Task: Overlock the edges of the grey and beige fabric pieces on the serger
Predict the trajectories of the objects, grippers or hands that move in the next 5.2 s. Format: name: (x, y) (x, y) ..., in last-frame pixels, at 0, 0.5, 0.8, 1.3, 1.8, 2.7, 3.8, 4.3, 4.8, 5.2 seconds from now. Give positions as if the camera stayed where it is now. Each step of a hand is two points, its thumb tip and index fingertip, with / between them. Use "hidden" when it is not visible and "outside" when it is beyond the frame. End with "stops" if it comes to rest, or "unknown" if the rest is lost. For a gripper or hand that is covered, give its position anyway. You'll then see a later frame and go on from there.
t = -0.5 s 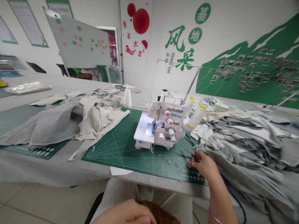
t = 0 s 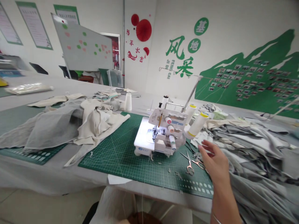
small metal scissors: (192, 162) (192, 162) (192, 162) (192, 162) (190, 161) (193, 166) (165, 161) (194, 156) (199, 158) (196, 161)
right hand: (201, 145)/(203, 142) (163, 168)/(162, 165) (167, 163)/(162, 145) (167, 162)/(163, 149) (187, 161)/(189, 163) (201, 172)/(201, 172) (175, 170)/(166, 177) (192, 164)/(196, 169) (203, 166)/(206, 167) (205, 167)/(207, 166)

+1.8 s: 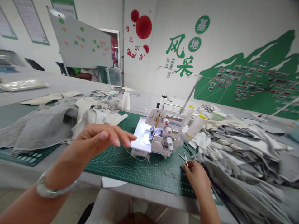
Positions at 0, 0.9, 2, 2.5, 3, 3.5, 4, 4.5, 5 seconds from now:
small metal scissors: (187, 162) (190, 168) (160, 167) (192, 161) (196, 161) (194, 164) (196, 170) stops
left hand: (111, 133)/(116, 148) (123, 158)/(126, 160) (148, 172)/(158, 170) (105, 133)/(110, 131) (108, 125)/(108, 125) (108, 137)/(109, 141) (94, 112)/(90, 111) (116, 151)/(120, 143) (117, 155)/(120, 149)
right hand: (184, 162)/(185, 165) (198, 173)/(198, 174) (170, 175)/(161, 180) (188, 167)/(192, 171) (200, 168)/(203, 168) (202, 169)/(204, 168) (228, 179)/(231, 172) unknown

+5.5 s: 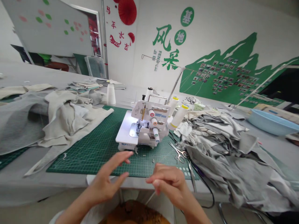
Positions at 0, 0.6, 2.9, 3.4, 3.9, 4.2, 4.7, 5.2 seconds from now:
grey fabric piece: (241, 169) (241, 169) hidden hidden hidden (58, 187) (64, 166) (62, 166)
left hand: (124, 172)/(130, 153) (153, 165)/(150, 177) (176, 191)/(176, 151) (116, 148)/(102, 132) unknown
right hand: (152, 181)/(144, 185) (176, 151)/(171, 149) unknown

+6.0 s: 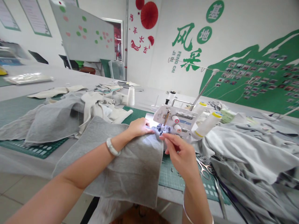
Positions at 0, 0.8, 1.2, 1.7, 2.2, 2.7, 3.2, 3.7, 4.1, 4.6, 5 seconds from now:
grey fabric piece: (119, 166) (122, 164) (122, 166) (122, 167) (123, 166) (122, 166) (122, 165) (116, 170) (114, 171) (116, 169) (113, 166)
left hand: (156, 133)/(148, 131) (150, 141)/(147, 138) (154, 142)/(152, 137) (155, 139)/(151, 136) (154, 138)/(151, 136) (155, 139)/(150, 135) (155, 138)/(151, 136) (150, 144)/(146, 141) (147, 141)/(144, 139) (148, 141)/(146, 139) (137, 139)/(135, 140)
right hand: (165, 140)/(160, 136) (180, 147)/(179, 142) (159, 146)/(158, 157) (163, 139)/(160, 146) (174, 142)/(170, 148) (163, 129)/(159, 131) (164, 132)/(161, 133) (155, 144)/(153, 148) (163, 146)/(161, 150) (160, 148)/(158, 153) (142, 127)/(141, 130)

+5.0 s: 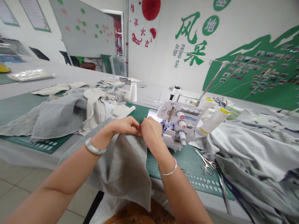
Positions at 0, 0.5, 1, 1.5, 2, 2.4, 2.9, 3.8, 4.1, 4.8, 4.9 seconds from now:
grey fabric piece: (118, 162) (122, 166) (121, 165) (123, 163) (123, 160) (123, 160) (120, 158) (121, 160) stops
left hand: (141, 136)/(139, 136) (151, 132)/(150, 127) (159, 131)/(152, 129) (161, 132)/(153, 129) (162, 130)/(153, 127) (160, 128)/(154, 125) (110, 128)/(105, 123) (136, 105)/(136, 105) (173, 100)/(169, 106) unknown

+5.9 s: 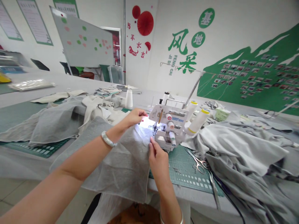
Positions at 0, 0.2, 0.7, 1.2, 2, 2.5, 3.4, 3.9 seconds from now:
grey fabric piece: (113, 163) (113, 163) (113, 163) (110, 159) stops
left hand: (145, 119)/(147, 119) (144, 121)/(145, 121) (141, 136)/(144, 136) (150, 138)/(151, 141) (151, 138)/(151, 142) (151, 138)/(152, 142) (150, 140)/(151, 143) (147, 140)/(148, 142)

